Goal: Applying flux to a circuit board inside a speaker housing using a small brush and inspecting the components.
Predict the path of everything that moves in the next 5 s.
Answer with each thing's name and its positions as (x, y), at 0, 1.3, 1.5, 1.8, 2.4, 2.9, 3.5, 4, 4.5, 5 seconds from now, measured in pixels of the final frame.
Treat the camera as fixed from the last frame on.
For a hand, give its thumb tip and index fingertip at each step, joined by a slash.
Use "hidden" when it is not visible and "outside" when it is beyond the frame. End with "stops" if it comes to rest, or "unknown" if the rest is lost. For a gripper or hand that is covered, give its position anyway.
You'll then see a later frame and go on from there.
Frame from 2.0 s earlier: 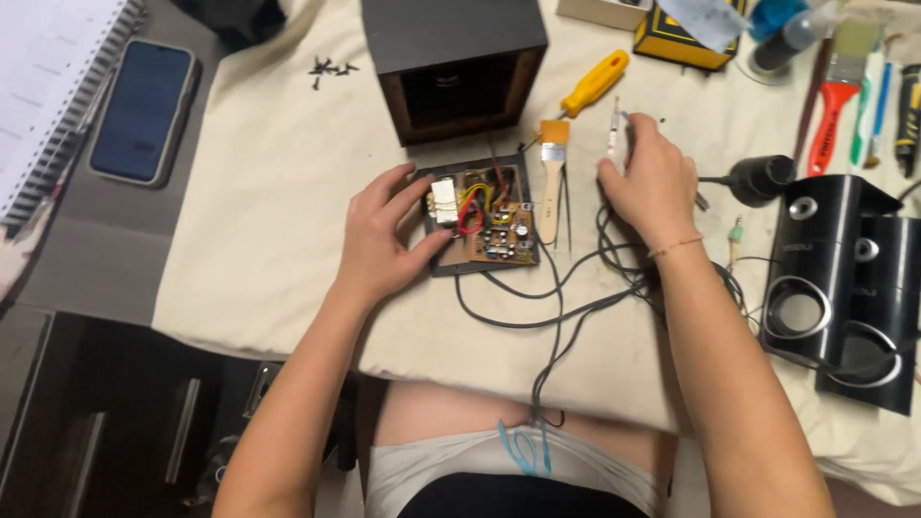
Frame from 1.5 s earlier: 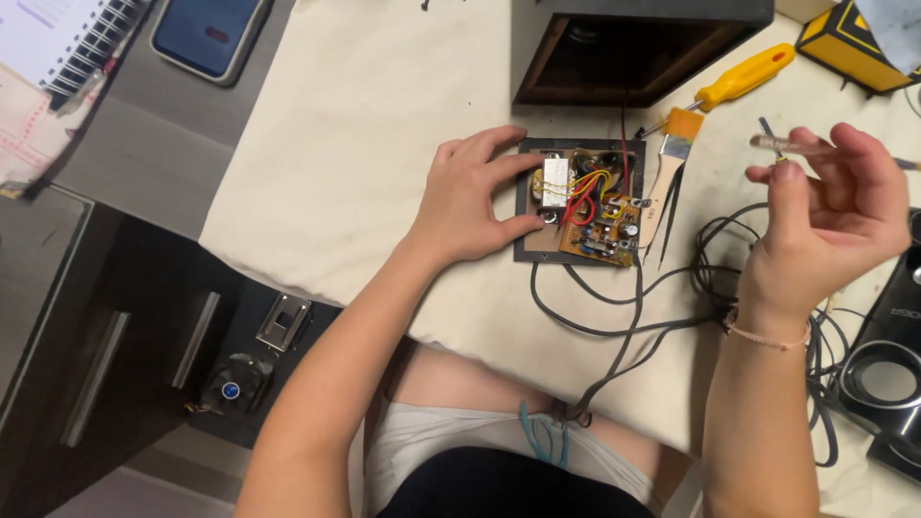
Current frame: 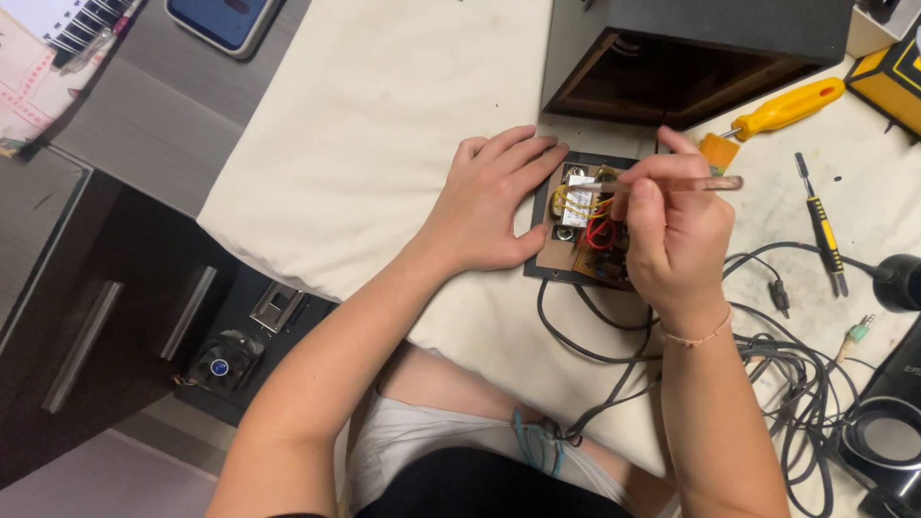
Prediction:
small clear-handled brush: (651, 186) (651, 176) (691, 173) (650, 176) (621, 178) (638, 168) (606, 188) (640, 176) (662, 174) (699, 159)
left hand: (546, 227)/(567, 152) (552, 188)/(556, 178) (545, 174)/(548, 169) (546, 173)/(549, 171) (564, 216)/(563, 188) (563, 215)/(563, 190) (561, 213)/(561, 191) (564, 219)/(564, 190) (575, 228)/(580, 176) (576, 227)/(580, 174)
right hand: (647, 181)/(629, 180) (646, 171)/(619, 170) (666, 167)/(648, 157) (626, 166)/(631, 166) (602, 170)/(606, 176) (621, 160)/(623, 171) (590, 182)/(593, 189) (626, 169)/(623, 176) (640, 167)/(638, 171) (660, 156)/(657, 164)

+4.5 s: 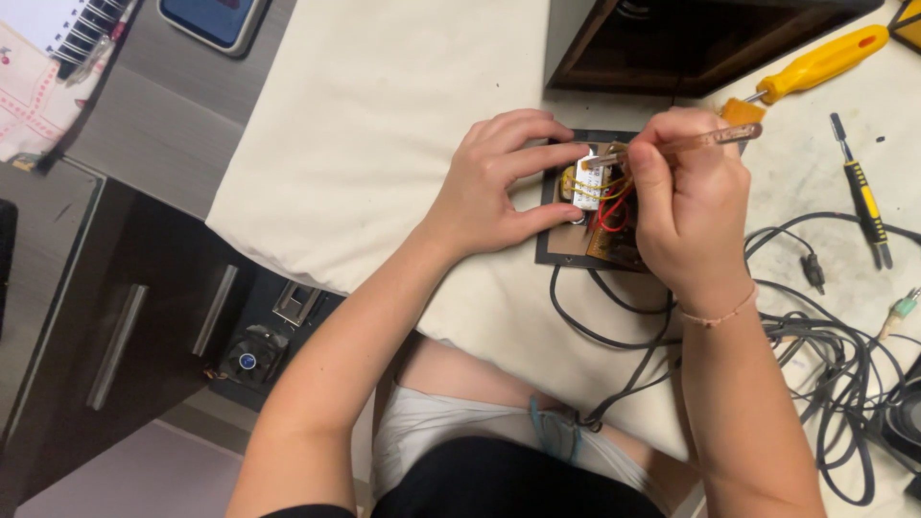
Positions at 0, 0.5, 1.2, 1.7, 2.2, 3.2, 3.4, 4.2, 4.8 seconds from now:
small clear-handled brush: (671, 147) (704, 131) (676, 166) (678, 184) (597, 299) (597, 312) (587, 294) (593, 312) (595, 285)
left hand: (582, 210)/(586, 154) (584, 208)/(586, 152) (585, 207)/(584, 153) (584, 207)/(583, 153) (577, 203)/(583, 153) (575, 198)/(585, 152) (574, 201)/(585, 155) (576, 225)/(584, 149) (560, 207)/(581, 156)
right hand: (649, 140)/(647, 145) (672, 127)/(668, 135) (653, 163)/(637, 179) (654, 175)/(653, 186) (595, 296)/(601, 273) (596, 299)/(593, 302) (583, 287)/(584, 283) (582, 299)/(577, 290) (593, 283)/(589, 254)

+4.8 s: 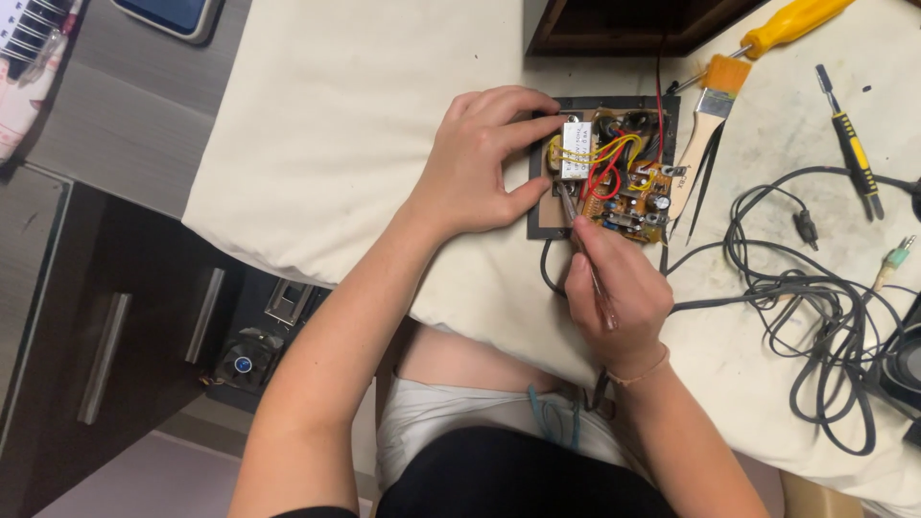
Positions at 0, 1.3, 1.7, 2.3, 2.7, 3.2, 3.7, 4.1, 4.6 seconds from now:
small clear-handled brush: (587, 256) (600, 267) (596, 264) (754, 228) (805, 86) (750, 72) (691, 92) (698, 92) (751, 92)
speaker panel with circuit board: (602, 168) (602, 168) (602, 168) (600, 169) (613, 109) stops
left hand: (548, 180)/(566, 125) (554, 185)/(564, 125) (554, 184)/(564, 126) (572, 207)/(546, 100) (553, 146)/(545, 60) stops
right hand: (586, 255)/(580, 225) (594, 264)/(586, 238) (586, 258)/(578, 237) (746, 236)/(768, 225) (862, 50)/(834, 56) (739, 49)/(718, 68) (670, 74)/(664, 90) (669, 68)/(669, 91) (732, 61)/(694, 103)

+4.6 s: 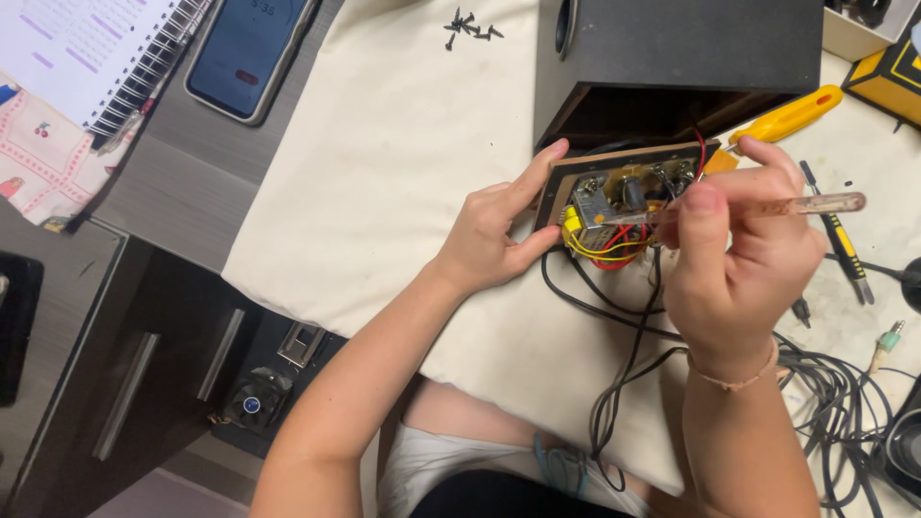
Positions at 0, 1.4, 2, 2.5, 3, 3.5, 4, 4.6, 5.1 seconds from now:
small clear-handled brush: (727, 211) (702, 204) (707, 197) (705, 195) (667, 232) (718, 198) (755, 198) (777, 197) (698, 202)
right hand: (708, 188)/(680, 213) (694, 182)/(673, 189) (689, 178)/(678, 193) (688, 179)/(665, 193) (631, 215)/(619, 233) (703, 177)/(681, 185) (748, 173)/(705, 192) (764, 165)/(736, 190) (683, 191)/(661, 181)

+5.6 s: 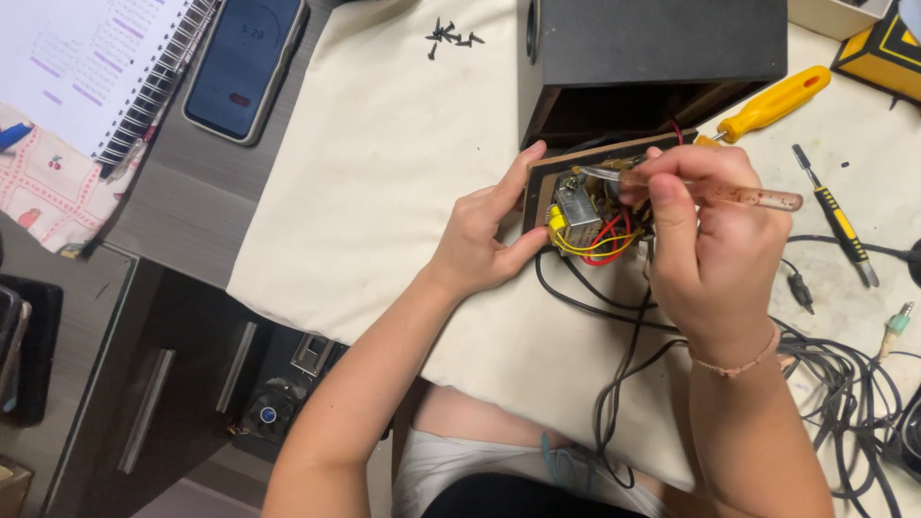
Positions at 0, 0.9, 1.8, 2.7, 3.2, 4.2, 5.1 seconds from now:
small clear-handled brush: (684, 187) (702, 176) (703, 177) (672, 203) (648, 240) (599, 320) (616, 338)
speaker panel with circuit board: (604, 196) (601, 195) (602, 197) (597, 197) (597, 188) (606, 207) (614, 216)
left hand: (548, 224)/(535, 156) (550, 225)/(535, 156) (546, 224)/(531, 157) (548, 222)/(532, 161) (553, 231)/(532, 152) (584, 251)/(546, 174) (591, 261)/(555, 166)
right hand: (669, 169)/(651, 168) (686, 160)/(665, 166) (686, 160)/(674, 171) (648, 185)/(632, 194) (618, 223)/(610, 225) (597, 339)/(594, 307) (608, 336)/(607, 309)

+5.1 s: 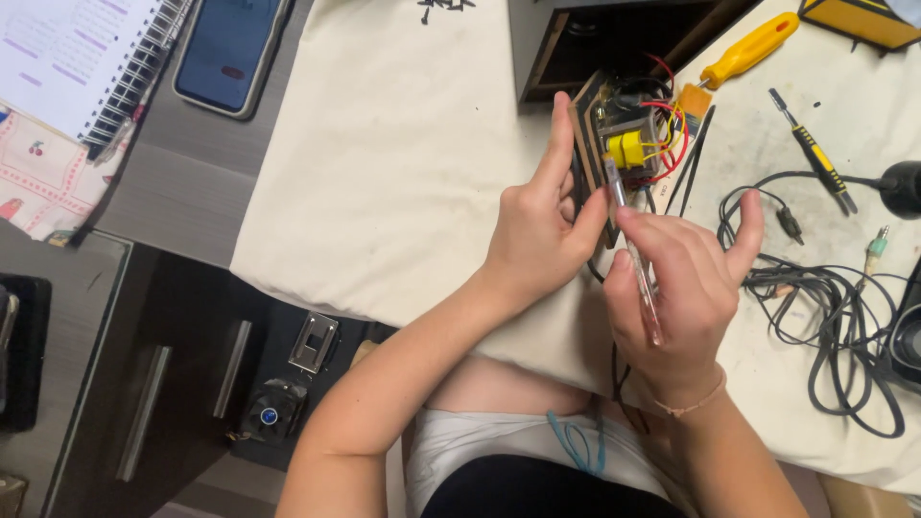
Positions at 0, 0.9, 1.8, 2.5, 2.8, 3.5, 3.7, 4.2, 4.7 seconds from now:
small clear-handled brush: (633, 252) (644, 260) (655, 247) (653, 236) (651, 237) (644, 224) (647, 227) (626, 237) (636, 227)
speaker panel with circuit board: (619, 144) (617, 145) (609, 144) (592, 142) stops
left hand: (597, 194)/(560, 98) (599, 186)/(555, 96) (581, 179)/(548, 85) (535, 167)/(525, 86) (533, 165)/(530, 88) stops
right hand: (626, 249)/(621, 228) (641, 254)/(629, 233) (651, 239)/(635, 221) (647, 226)/(632, 209) (650, 232)/(635, 217) (640, 212)/(623, 199) (648, 220)/(629, 206) (633, 239)/(613, 222) (636, 219)/(619, 206)

